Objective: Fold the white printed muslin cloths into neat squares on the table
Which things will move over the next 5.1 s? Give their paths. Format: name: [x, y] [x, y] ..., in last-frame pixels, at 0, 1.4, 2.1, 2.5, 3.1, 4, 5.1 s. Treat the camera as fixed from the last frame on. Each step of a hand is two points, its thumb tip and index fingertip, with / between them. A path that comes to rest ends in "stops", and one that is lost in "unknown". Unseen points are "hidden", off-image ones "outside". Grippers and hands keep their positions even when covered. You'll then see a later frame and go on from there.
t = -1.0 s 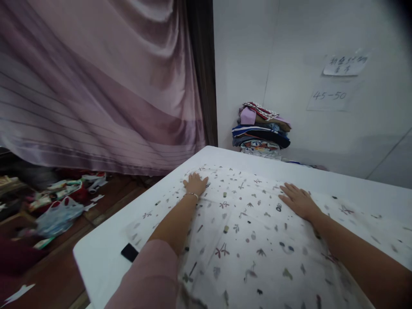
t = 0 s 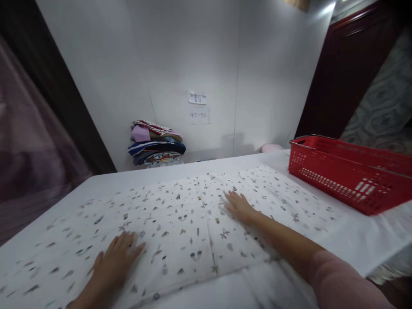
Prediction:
white printed muslin cloth: [180, 221] [183, 217] [186, 215] [202, 212] [198, 210] [200, 206] [197, 202]
left hand: [139, 253]/[142, 243] [211, 227]/[211, 216] [221, 196]/[219, 190] [222, 175]/[222, 175] [220, 172]/[221, 173] [231, 176]/[228, 172] [285, 257]/[284, 235]
right hand: [226, 205]/[226, 194] [273, 170]/[276, 171] [279, 168]/[279, 167] [247, 170]/[245, 171] [246, 168]/[244, 169] [254, 169]/[255, 166] [332, 206]/[334, 211]

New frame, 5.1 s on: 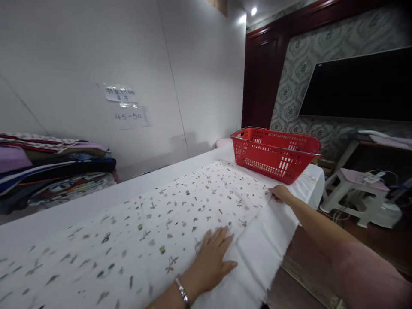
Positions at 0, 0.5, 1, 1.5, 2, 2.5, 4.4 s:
white printed muslin cloth: [138, 236] [133, 249] [132, 247] [138, 245] [139, 234] [146, 228] [167, 242]
left hand: [236, 264]/[236, 237] [238, 261]/[233, 237] [208, 249]/[202, 232] [208, 253]/[202, 233] [197, 242]/[193, 224] [195, 244]/[192, 224] outside/[166, 288]
right hand: [269, 188]/[271, 192] [274, 184]/[273, 184] [271, 186]/[268, 182] [223, 191]/[224, 184] [227, 177]/[229, 171] [224, 172]/[227, 167] [248, 214]/[241, 196]

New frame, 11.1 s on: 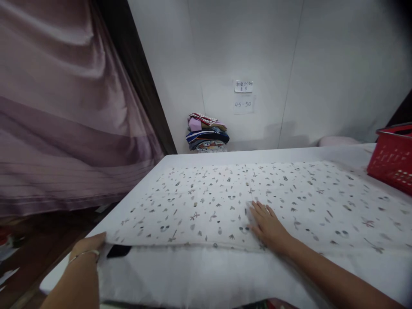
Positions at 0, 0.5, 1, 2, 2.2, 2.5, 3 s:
white printed muslin cloth: hidden [257, 194] [262, 192] [314, 197] [314, 197] [317, 199] [322, 189]
right hand: [250, 227]/[249, 211] [250, 238]/[247, 219] [250, 236]/[245, 219] [322, 218]/[322, 216] [321, 220]/[321, 217] [323, 215]/[322, 214] outside

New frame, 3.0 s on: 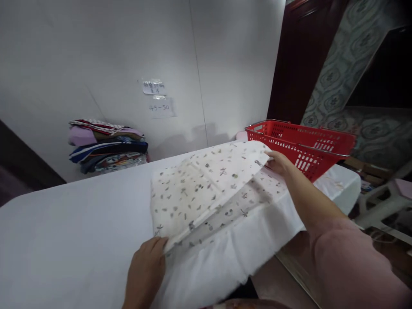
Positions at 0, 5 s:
white printed muslin cloth: [212, 187] [173, 211]
left hand: [155, 257]/[165, 242] [108, 270]/[113, 264]

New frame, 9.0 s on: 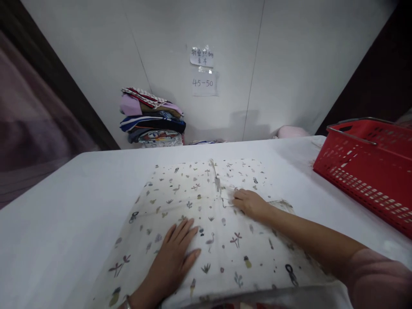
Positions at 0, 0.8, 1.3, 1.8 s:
right hand: [237, 205]/[236, 208] [235, 195]/[232, 198] [233, 203]/[233, 205] [233, 207]/[229, 210]

